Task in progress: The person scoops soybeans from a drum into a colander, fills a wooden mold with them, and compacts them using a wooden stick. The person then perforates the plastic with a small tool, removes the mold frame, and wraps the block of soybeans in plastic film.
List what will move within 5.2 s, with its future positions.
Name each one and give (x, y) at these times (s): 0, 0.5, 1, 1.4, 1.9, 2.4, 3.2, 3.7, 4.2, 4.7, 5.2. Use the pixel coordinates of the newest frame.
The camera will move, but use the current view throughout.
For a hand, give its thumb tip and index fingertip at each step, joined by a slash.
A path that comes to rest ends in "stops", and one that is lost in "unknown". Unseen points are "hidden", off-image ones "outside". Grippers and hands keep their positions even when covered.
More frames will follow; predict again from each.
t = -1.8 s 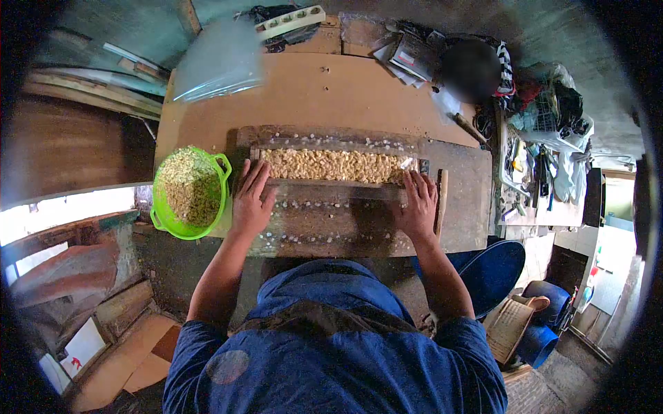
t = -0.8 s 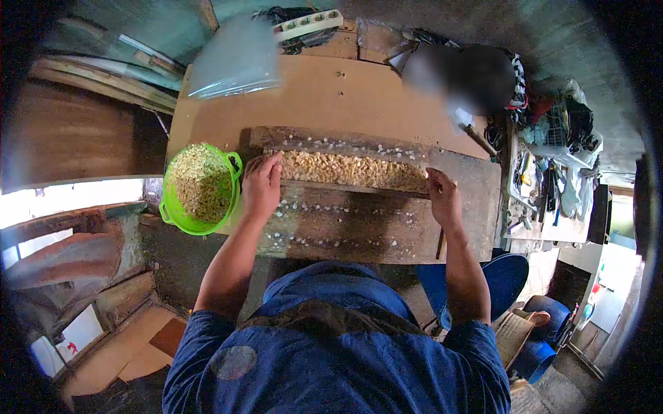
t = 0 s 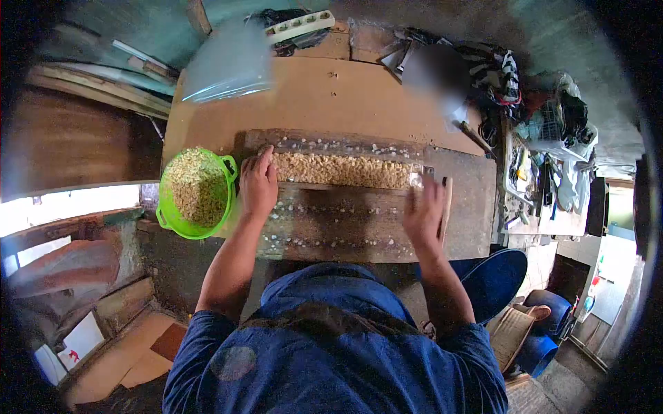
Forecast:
left hand: (272, 166)/(271, 148) (311, 192)/(312, 168) (330, 204)/(326, 171) (303, 207)/(289, 177) (295, 200)/(279, 168) (280, 186)/(270, 147) (331, 175)/(329, 147) (358, 175)/(364, 154) (358, 177)/(367, 162) (357, 175)/(362, 155) (346, 184)/(356, 171)
right hand: (412, 190)/(422, 171) (372, 205)/(374, 178) (360, 197)/(365, 174) (268, 185)/(265, 160) (296, 151)/(294, 131) (296, 175)/(285, 162) (412, 191)/(416, 167) (410, 189)/(409, 164) (419, 179)/(427, 155) (420, 177)/(418, 162) (412, 180)/(411, 163)

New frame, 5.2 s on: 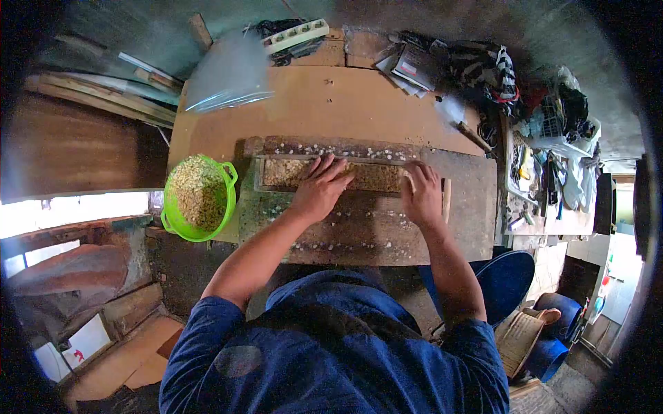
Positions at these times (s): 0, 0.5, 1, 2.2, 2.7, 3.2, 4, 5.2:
left hand: (341, 188)/(351, 174) (322, 187)/(333, 171) (282, 182)/(286, 172) (343, 211)/(348, 178) (342, 215)/(350, 186) (344, 213)/(350, 184) (346, 206)/(351, 180) (344, 205)/(347, 181)
right hand: (406, 182)/(405, 165) (394, 193)/(386, 171) (398, 188)/(392, 176) (382, 245)/(385, 234) (382, 268)/(379, 245) (396, 273)/(393, 251) (513, 213)/(517, 210) (501, 217)/(507, 217)

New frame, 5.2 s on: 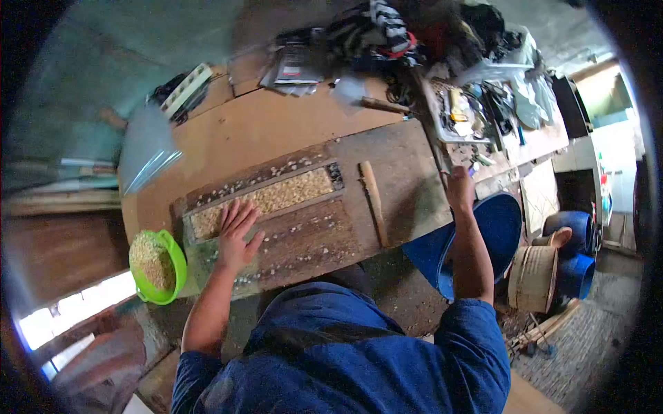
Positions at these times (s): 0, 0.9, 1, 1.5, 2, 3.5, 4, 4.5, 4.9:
small dark perforating tool: (445, 173) (256, 206) (255, 205) (277, 204) (347, 202) (302, 190) (283, 195) (286, 200) (268, 201)
left hand: (262, 232)/(256, 209) (261, 238)/(254, 213) (262, 238)/(254, 212) (261, 237)/(251, 211) (299, 227)/(293, 200) (294, 237)/(289, 216) (281, 240)/(272, 224) (257, 241)/(251, 218) (253, 245)/(246, 226)
right hand: (448, 173)/(454, 171) (262, 209)/(261, 202) (262, 208)/(260, 200) (281, 209)/(282, 201) (352, 208)/(353, 204) (307, 196)/(305, 190) (289, 200)/(288, 194) (292, 203)/(292, 197) (274, 204)/(273, 199)

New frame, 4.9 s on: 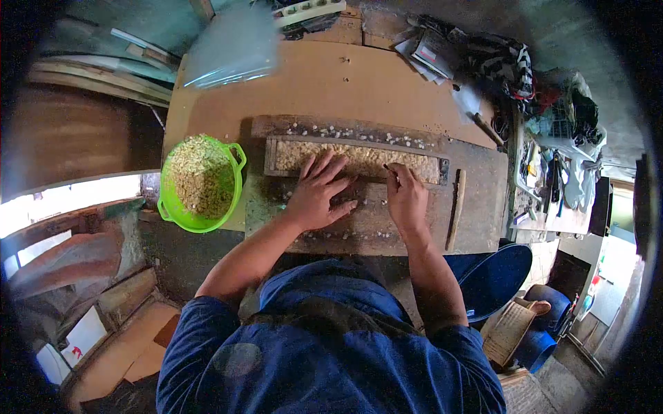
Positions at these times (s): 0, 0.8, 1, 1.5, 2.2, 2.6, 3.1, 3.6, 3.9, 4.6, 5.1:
small dark perforating tool: (386, 167) (343, 162) (343, 164) (325, 163) (302, 161) (286, 160) (289, 150) (340, 163) (426, 177) (446, 163) (468, 147)
left hand: (352, 204)/(347, 180) (320, 203)/(320, 177) (314, 204)/(317, 177) (308, 205)/(303, 185) (298, 205)/(295, 173) (296, 204)/(293, 171) (295, 206)/(293, 173) (295, 205)/(288, 174) (300, 198)/(290, 166) (299, 195)/(282, 163) (296, 200)/(277, 169)
right hand: (393, 173)/(392, 167) (350, 167)/(349, 160) (349, 170)/(351, 161) (334, 168)/(333, 160) (311, 165)/(310, 157) (294, 166)/(294, 159) (298, 154)/(298, 147) (349, 168)/(350, 161) (431, 183)/(432, 179) (450, 169)/(449, 164) (472, 148)/(472, 146)

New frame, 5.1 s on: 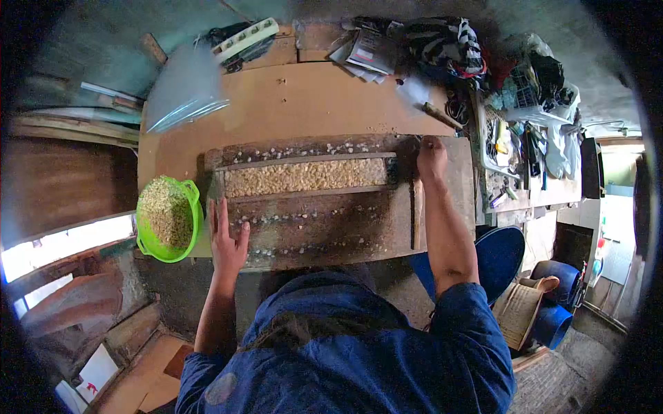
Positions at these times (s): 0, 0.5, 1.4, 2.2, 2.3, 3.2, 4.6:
rectangular wooden mold frame: (307, 177) (307, 177) (303, 166) (303, 163) (304, 163) (307, 196) (309, 191)
plastic-wrapped soybean block: (306, 176) (306, 176) (303, 166) (305, 158) stops
left hand: (246, 223)/(223, 198) (244, 222)/(217, 199) (234, 193)/(211, 175) (233, 192)/(211, 173) (230, 193)/(207, 174) (237, 224)/(213, 204) (238, 221)/(215, 202)
right hand: (424, 139)/(425, 138) (424, 148)/(429, 142) (391, 176)/(396, 168) (392, 178)/(399, 165) (398, 175)/(406, 162) (396, 207)/(403, 196) (395, 204)/(402, 190)

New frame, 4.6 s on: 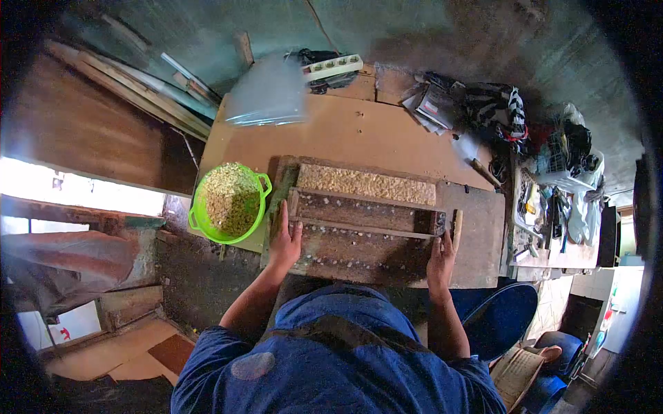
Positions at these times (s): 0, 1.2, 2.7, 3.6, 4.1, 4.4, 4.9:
clear plastic film sheet: hidden hidden (248, 101) (267, 220) (315, 259) (347, 269) (378, 243)
left hand: (300, 224)/(283, 201) (298, 228)/(281, 205) (264, 276)/(257, 256) (297, 276)/(283, 256) (319, 270)/(316, 272) (351, 283)/(328, 261) (306, 230)/(305, 224)
right hand: (438, 239)/(445, 229) (437, 242)/(443, 234) (262, 91)/(264, 90) (278, 256)/(282, 244) (349, 295)/(349, 277) (380, 286)/(380, 275) (439, 247)/(444, 237)

